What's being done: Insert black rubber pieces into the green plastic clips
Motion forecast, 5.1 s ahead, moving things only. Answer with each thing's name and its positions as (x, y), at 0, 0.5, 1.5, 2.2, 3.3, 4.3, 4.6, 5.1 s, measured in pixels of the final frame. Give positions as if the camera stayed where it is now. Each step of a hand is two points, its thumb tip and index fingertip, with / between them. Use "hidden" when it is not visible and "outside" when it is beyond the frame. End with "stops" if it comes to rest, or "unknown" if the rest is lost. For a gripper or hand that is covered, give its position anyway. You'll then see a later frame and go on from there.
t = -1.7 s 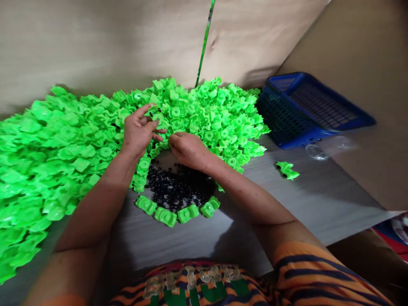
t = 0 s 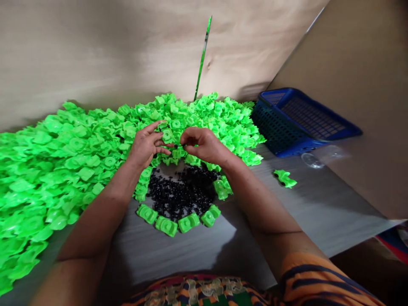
green plastic clip: (164, 133) (168, 136) (169, 133) (171, 132) (177, 133) (280, 154) (282, 156) (286, 161)
left hand: (166, 134)/(167, 122) (171, 136)/(173, 124) (177, 141)/(173, 121) (177, 141)/(171, 121) (169, 137)/(170, 120) (169, 156)/(169, 156) (169, 157)/(169, 160) (170, 151)/(171, 151)
right hand: (184, 148)/(179, 148) (179, 142)/(170, 145) (176, 141)/(179, 142) (174, 138)/(179, 138) (176, 135)/(180, 127) (281, 157)/(287, 153) (250, 154)/(249, 146) (178, 170)/(177, 170)

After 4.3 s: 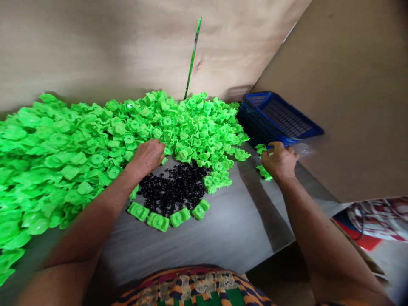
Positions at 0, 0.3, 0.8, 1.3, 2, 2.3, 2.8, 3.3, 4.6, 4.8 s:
left hand: (161, 153)/(161, 153) (161, 153)/(161, 157) (162, 147)/(163, 148) (164, 156)/(161, 156) (171, 146)/(170, 132) (174, 149)/(170, 136) (178, 146)/(178, 131) (182, 146)/(179, 132) (181, 139)/(177, 133) (181, 141)/(178, 134)
right hand: (263, 153)/(268, 150) (237, 150)/(236, 143) (170, 166)/(169, 167) (172, 167)/(169, 169) (174, 135)/(181, 144) (175, 135)/(181, 145) (177, 136)/(182, 146) (179, 134)/(184, 144) (177, 140)/(178, 144) (178, 140)/(178, 144)

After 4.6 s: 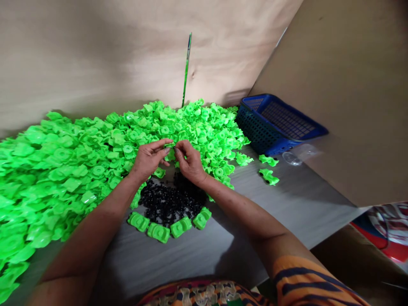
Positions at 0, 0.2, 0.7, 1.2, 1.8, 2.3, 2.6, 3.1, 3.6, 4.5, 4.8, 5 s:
green plastic clip: (170, 150) (170, 151) (170, 152) (171, 150) (171, 151) (170, 153) (170, 153) (164, 148) (163, 143) (160, 143) (163, 145) (166, 145)
small black rubber piece: (173, 145) (174, 146) (173, 146) (174, 145) (174, 145) (174, 146) (173, 145) (164, 140) (160, 136) hidden hidden hidden
left hand: (176, 148)/(174, 142) (176, 150)/(174, 143) (177, 153)/(174, 144) (176, 152)/(174, 141) (175, 147)/(173, 142) (175, 150)/(174, 144) (174, 149)/(173, 142) (163, 146)/(168, 134) (166, 151)/(164, 130) (165, 150)/(161, 130) (166, 153)/(164, 132) (168, 154)/(165, 132)
right hand: (173, 149)/(175, 152) (174, 149)/(175, 152) (174, 148)/(176, 151) (174, 148)/(174, 151) (176, 148)/(175, 152) (175, 150)/(177, 156) (175, 149)/(176, 154) (165, 150)/(171, 147) (176, 150)/(176, 149) (168, 179)/(165, 181) (171, 161)/(172, 159) (170, 149)/(178, 150)

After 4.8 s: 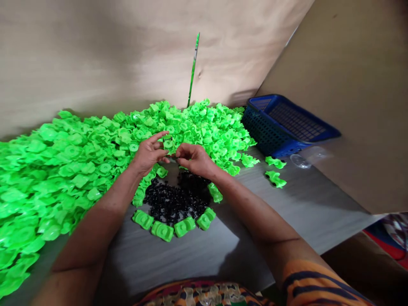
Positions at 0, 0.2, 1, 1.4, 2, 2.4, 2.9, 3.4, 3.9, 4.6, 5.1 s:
green plastic clip: (169, 144) (171, 144) (175, 147) (175, 146) (172, 146) (172, 146) (172, 147) (173, 145) (180, 145) (175, 149) (176, 145)
green plastic clip: hidden hidden hidden hidden hidden hidden hidden hidden hidden (168, 160) (162, 144)
left hand: (171, 152)/(170, 131) (173, 153)/(170, 132) (176, 158)/(176, 135) (177, 155)/(177, 136) (176, 152)/(174, 132) (177, 153)/(174, 133) (176, 152)/(174, 135) (177, 151)/(173, 133) (168, 158)/(171, 150) (166, 163)/(165, 159) (160, 148)/(164, 138)
right hand: (176, 161)/(177, 159) (175, 148)/(183, 149) (173, 147)/(184, 157) (173, 147)/(184, 157) (174, 148)/(179, 153) (173, 148)/(179, 153) (173, 149)/(179, 155) (171, 148)/(178, 148) (180, 150)/(183, 146) (177, 153)/(180, 151) (175, 148)/(181, 148)

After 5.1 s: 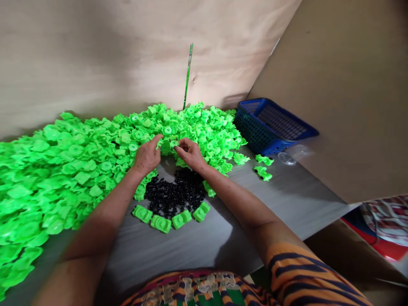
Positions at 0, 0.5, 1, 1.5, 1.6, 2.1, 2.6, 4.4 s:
green plastic clip: (173, 144) (173, 146) (173, 147) (173, 147) (173, 147) (173, 147) (173, 147) (184, 138)
green plastic clip: (160, 144) (162, 150) (160, 150) (159, 150) (159, 151) (159, 151) (159, 151) (144, 135)
left hand: (158, 148)/(162, 138) (158, 152)/(164, 147) (158, 153)/(163, 148) (159, 153)/(163, 149) (159, 153)/(163, 149) (159, 153)/(162, 149) (159, 153)/(163, 149) (150, 136)/(152, 132)
right hand: (172, 147)/(178, 147) (171, 149)/(177, 149) (170, 149)/(176, 149) (170, 149)/(177, 149) (170, 149)/(176, 150) (170, 149)/(176, 150) (170, 150)/(176, 150) (181, 138)/(187, 140)

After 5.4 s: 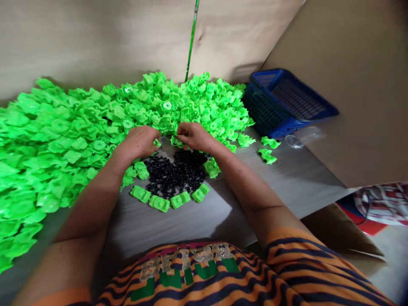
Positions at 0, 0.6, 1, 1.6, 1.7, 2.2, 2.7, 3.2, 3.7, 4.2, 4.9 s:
green plastic clip: (176, 139) (179, 130) (263, 130) (290, 158) (289, 158) (282, 159) (282, 159) (282, 159) (282, 159) (282, 159) hidden
green plastic clip: (157, 143) (159, 135) (162, 130) (154, 128) (153, 128) (152, 121) (148, 117) (140, 112) (142, 113) (127, 103) (122, 96)
green plastic clip: (246, 140) (246, 140) (246, 140) (246, 140) (246, 140) (247, 138) (168, 81) hidden hidden hidden hidden
left hand: (155, 146)/(157, 141) (163, 138)/(163, 133) (163, 132)/(163, 126) (157, 129)/(160, 124) (157, 129)/(160, 124) (154, 122)/(157, 116) (154, 116)/(156, 109) (145, 111)/(147, 103) (145, 113)/(149, 105) (133, 101)/(136, 93) (131, 97)/(131, 85)
right hand: (177, 138)/(179, 137) (177, 129)/(182, 128) (255, 135)/(256, 129) (283, 148)/(279, 154) (272, 146)/(269, 148) (245, 144)/(243, 130) (167, 91)/(159, 69) (147, 172)/(132, 168) (137, 171)/(121, 174) (144, 164)/(124, 167) (167, 76)/(161, 62)

